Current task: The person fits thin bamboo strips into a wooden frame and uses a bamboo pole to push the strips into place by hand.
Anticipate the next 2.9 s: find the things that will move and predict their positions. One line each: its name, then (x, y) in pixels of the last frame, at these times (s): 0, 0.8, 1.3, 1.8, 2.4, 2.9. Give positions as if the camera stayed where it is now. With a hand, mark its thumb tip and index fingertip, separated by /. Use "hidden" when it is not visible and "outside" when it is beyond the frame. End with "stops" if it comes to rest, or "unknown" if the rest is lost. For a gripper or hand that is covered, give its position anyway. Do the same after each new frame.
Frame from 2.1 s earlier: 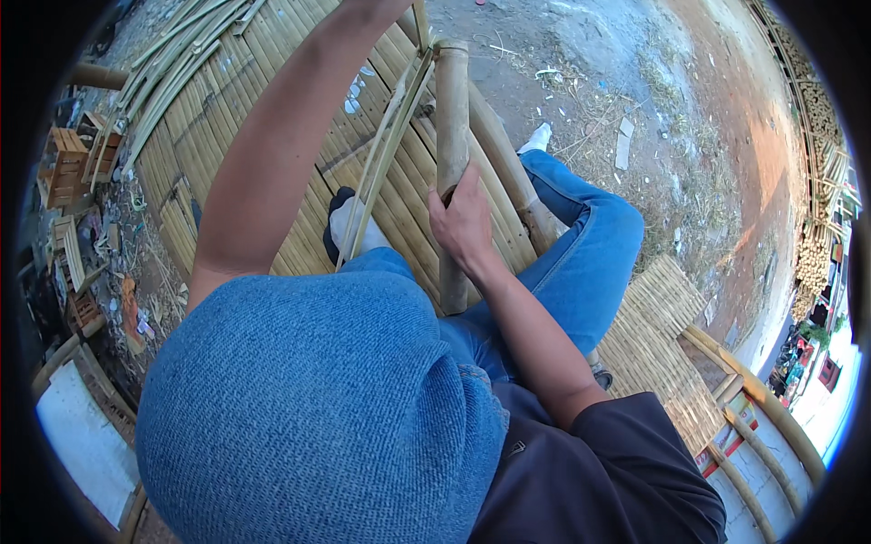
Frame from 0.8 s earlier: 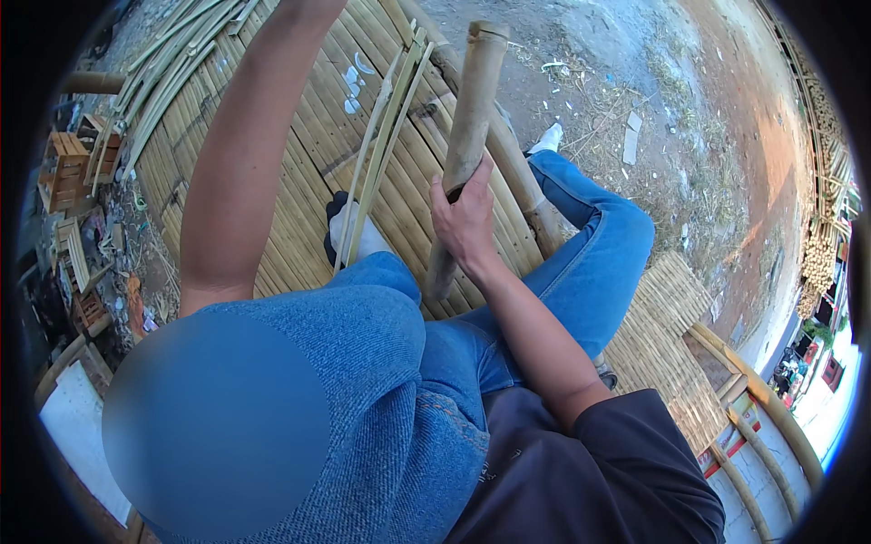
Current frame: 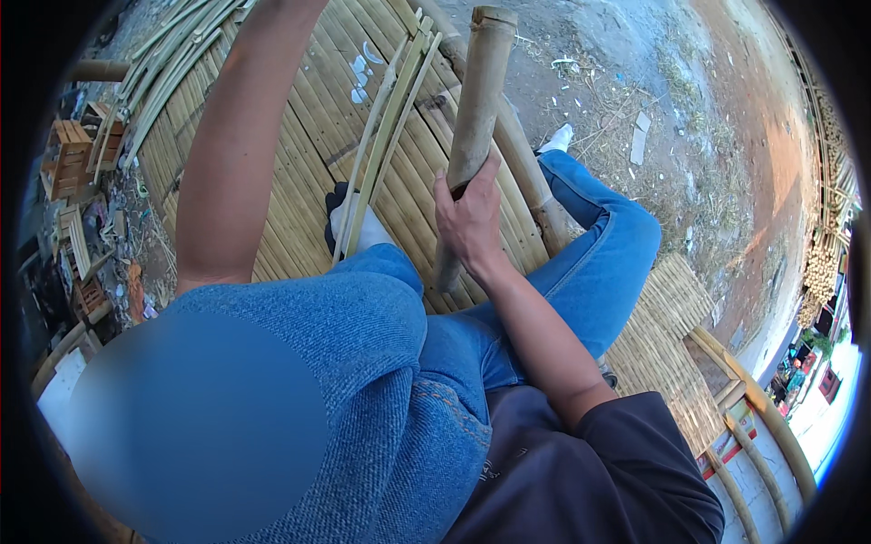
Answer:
short thick bamboo pole with notch: (470, 150) (465, 152) (449, 160) (476, 155) (469, 155) (459, 158)

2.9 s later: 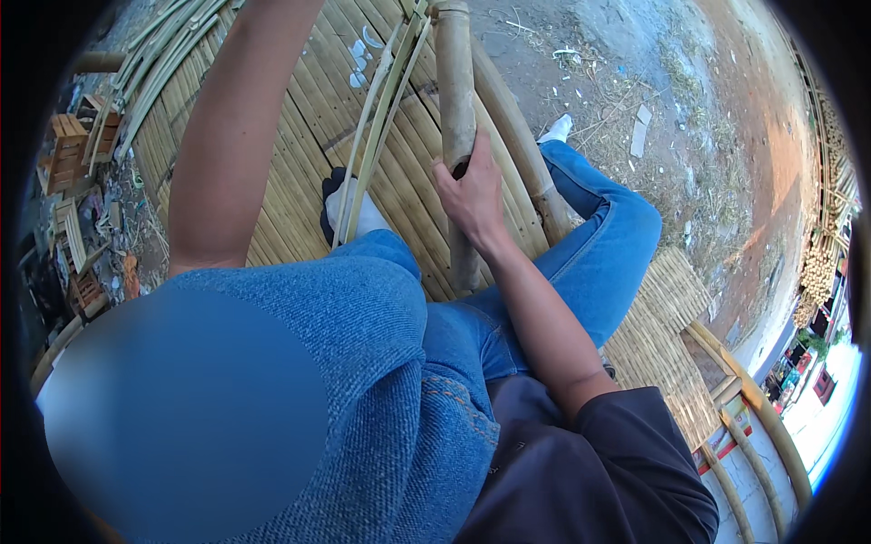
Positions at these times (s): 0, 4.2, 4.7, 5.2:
short thick bamboo pole with notch: (459, 144) (459, 142) (463, 139) (482, 139)
frame of joined bamboo strips: (377, 112) hidden hidden (351, 117)
right hand: (437, 164)/(470, 130) (440, 158)/(472, 112) (443, 157)/(471, 114) (460, 151)/(463, 123)

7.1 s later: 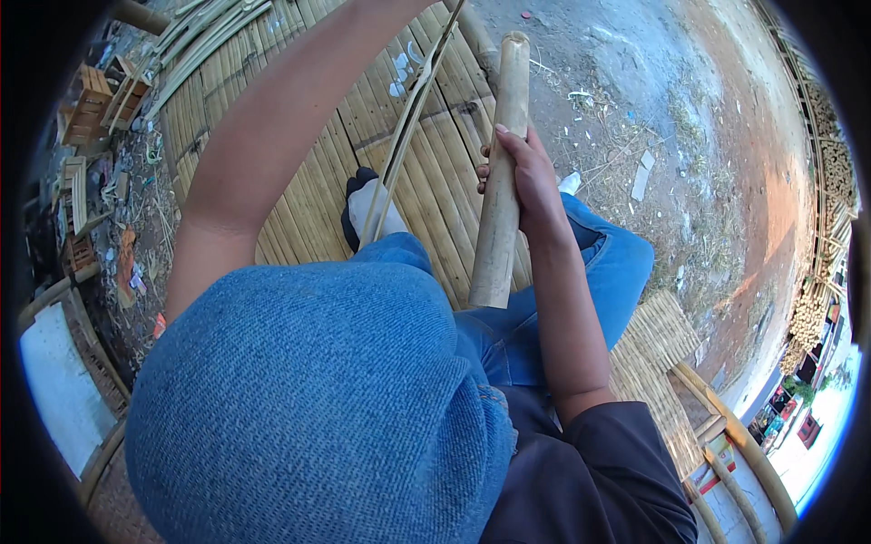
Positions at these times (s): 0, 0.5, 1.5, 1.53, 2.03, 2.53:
short thick bamboo pole with notch: (504, 169) (540, 170) (486, 130) (479, 129) (446, 126) (385, 129)
frame of joined bamboo strips: (408, 118) (409, 112) (425, 109) (425, 109) (425, 109) (422, 136)
left hand: outside outside outside outside (428, 174)/(432, 117) (379, 152)/(361, 120)
right hand: (493, 130)/(494, 124) (549, 129)/(536, 130) (506, 95)/(492, 103) (499, 93)/(487, 103) (434, 104)/(451, 109) unknown

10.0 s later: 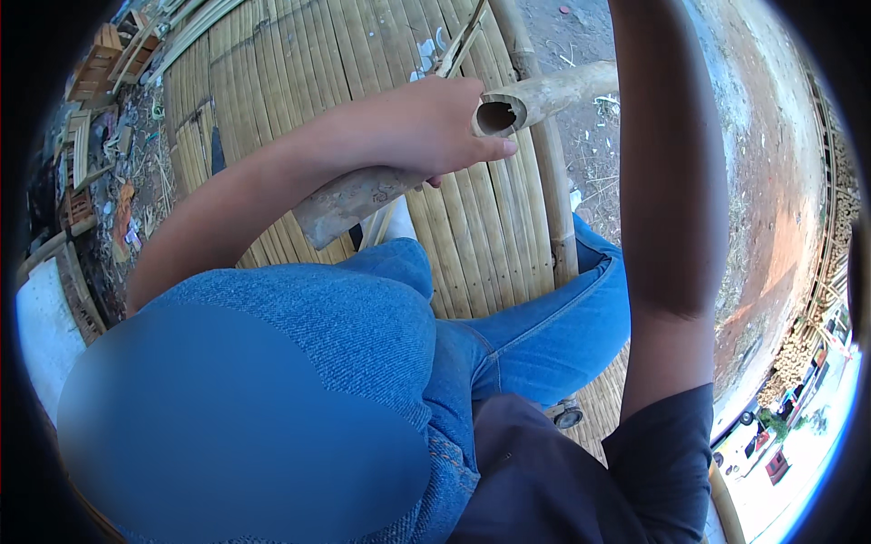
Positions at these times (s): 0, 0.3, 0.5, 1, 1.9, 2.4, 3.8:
short thick bamboo pole with notch: (470, 125) (449, 129) (442, 131) (439, 144) (444, 156) (457, 162) (557, 188)
frame of joined bamboo strips: hidden hidden (454, 77) (470, 90) (514, 101) (509, 108) (454, 129)
left hand: (503, 138)/(462, 116) (493, 150)/(463, 133) (484, 147)/(453, 133) (475, 168)/(447, 154) (468, 182)/(444, 157) (486, 188)/(464, 166) (532, 67)/(533, 35)

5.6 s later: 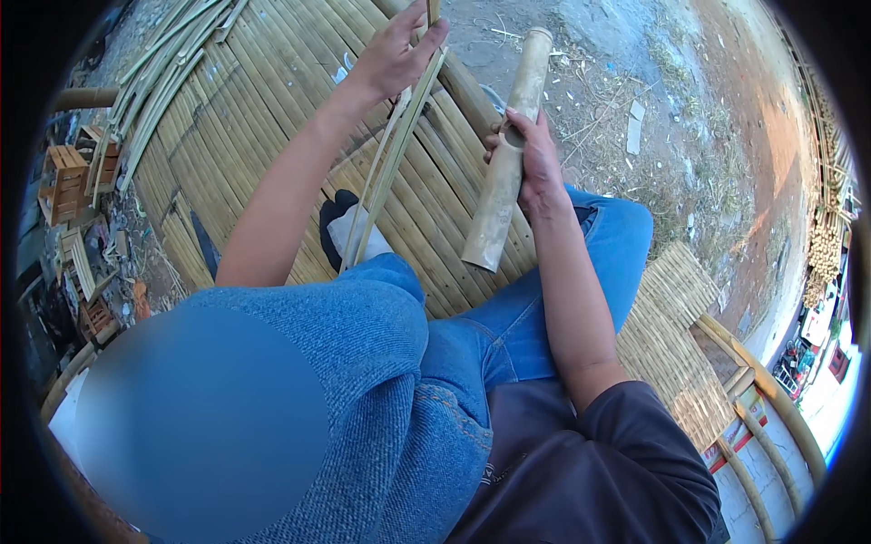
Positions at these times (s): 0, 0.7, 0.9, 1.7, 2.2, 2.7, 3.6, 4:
short thick bamboo pole with notch: (509, 147) (450, 143) (447, 139) (472, 126) (495, 129) (500, 131) (533, 120) (533, 116)
frame of joined bamboo strips: (395, 144) (394, 151) (393, 153) (382, 137) (382, 127) (373, 125) (342, 104) (365, 144)
left hand: (437, 25)/(431, 17) (426, 68)/(428, 52) (421, 67)/(422, 52) (386, 55)/(405, 63) (397, 82)/(385, 72) (393, 99)/(373, 71) (352, 60)/(340, 38) (371, 113)/(367, 84)
right hand: (511, 106)/(514, 111) (440, 109)/(454, 102) (440, 105)/(452, 98) (452, 109)/(482, 87) (482, 105)/(502, 92) (486, 108)/(504, 96) (511, 103)/(537, 82) (511, 111)/(540, 91)

